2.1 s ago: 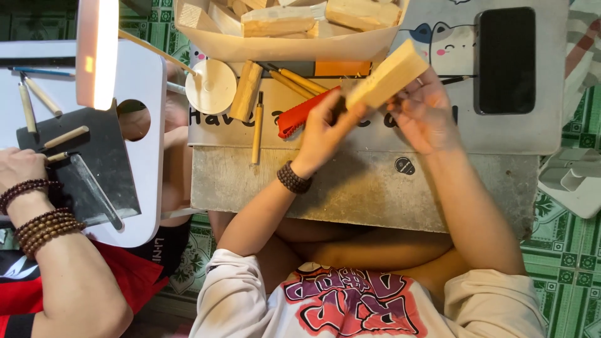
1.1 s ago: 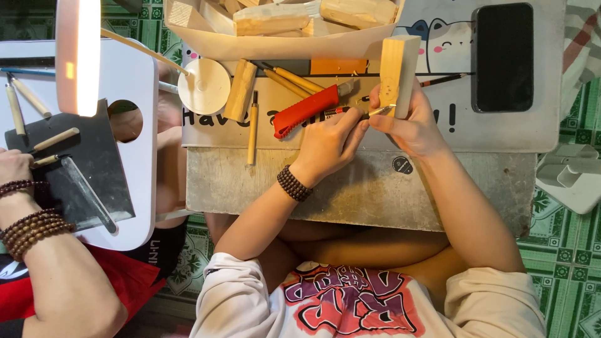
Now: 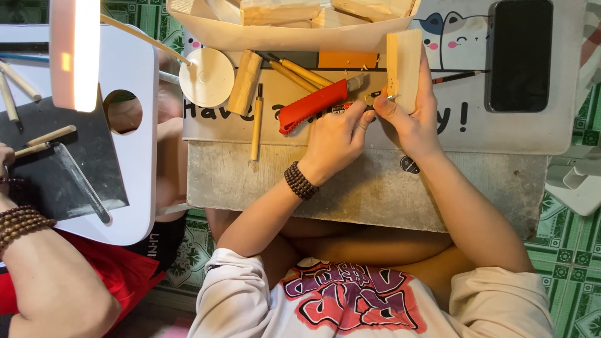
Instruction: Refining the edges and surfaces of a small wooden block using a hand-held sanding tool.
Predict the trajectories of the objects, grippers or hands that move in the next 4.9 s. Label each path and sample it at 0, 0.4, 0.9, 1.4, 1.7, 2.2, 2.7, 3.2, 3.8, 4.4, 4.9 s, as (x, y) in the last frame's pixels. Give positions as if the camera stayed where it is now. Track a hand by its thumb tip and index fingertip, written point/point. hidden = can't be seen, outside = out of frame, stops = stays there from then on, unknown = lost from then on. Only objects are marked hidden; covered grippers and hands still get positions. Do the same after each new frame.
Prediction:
wooden block with a drawn face: (404, 71) (403, 70) (409, 73) (408, 76) (404, 79) (395, 83) (384, 112) (402, 83) (405, 84) stops
small metal-tipped carving tool: (372, 106) (370, 99) (376, 99) (379, 111) (376, 117) (372, 110) (344, 95) (369, 107) (376, 111) (377, 112) (372, 110)
left hand: (371, 115)/(359, 121) (370, 110)/(358, 116) (376, 112)/(364, 115) (378, 120)/(376, 116) (381, 123)/(369, 125) (373, 116)/(360, 122) (363, 102)/(358, 89) (394, 128)/(377, 119) (380, 120)/(375, 114) (375, 120)/(370, 120) (371, 120)/(365, 122)
right hand: (378, 96)/(416, 43) (380, 89)/(417, 49) (387, 91)/(422, 52) (379, 108)/(396, 75) (377, 108)/(391, 80) (379, 108)/(387, 75) (390, 126)/(378, 99) (418, 73)/(393, 61) (379, 116)/(400, 59) (376, 115)/(397, 63) (376, 105)/(405, 64)

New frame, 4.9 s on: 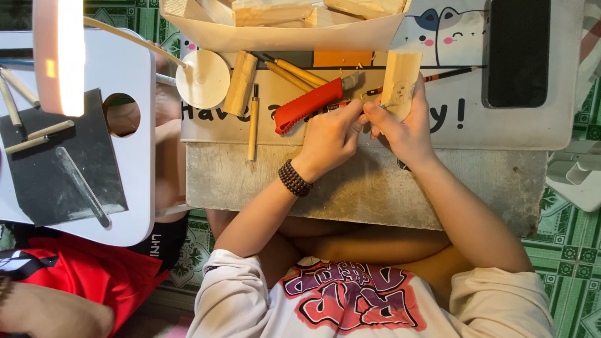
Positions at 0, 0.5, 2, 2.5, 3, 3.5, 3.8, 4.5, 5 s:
left hand: (365, 118)/(359, 121) (367, 115)/(362, 118) (364, 117)/(353, 125) (364, 119)/(353, 125) (354, 118)/(354, 117) (353, 118)/(358, 113) (350, 120)/(357, 115) (365, 119)/(364, 120) (357, 121)/(359, 121)
right hand: (370, 104)/(398, 62) (375, 96)/(397, 66) (365, 113)/(396, 73) (364, 113)/(391, 74) (364, 108)/(401, 49) (366, 102)/(396, 56) (366, 99)/(391, 68) (365, 113)/(405, 39) (365, 109)/(383, 87)

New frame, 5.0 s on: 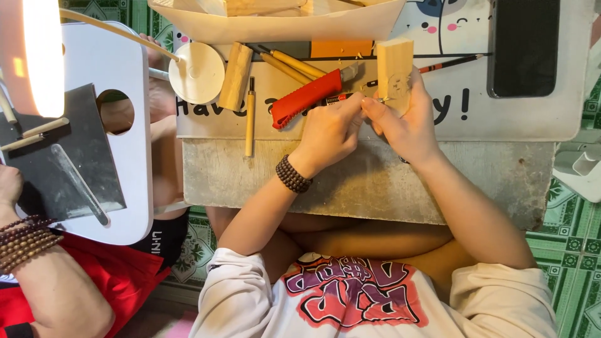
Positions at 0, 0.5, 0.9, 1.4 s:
right hand: (365, 102)/(384, 79) (372, 96)/(389, 69) (373, 92)/(398, 61) (371, 118)/(395, 63)

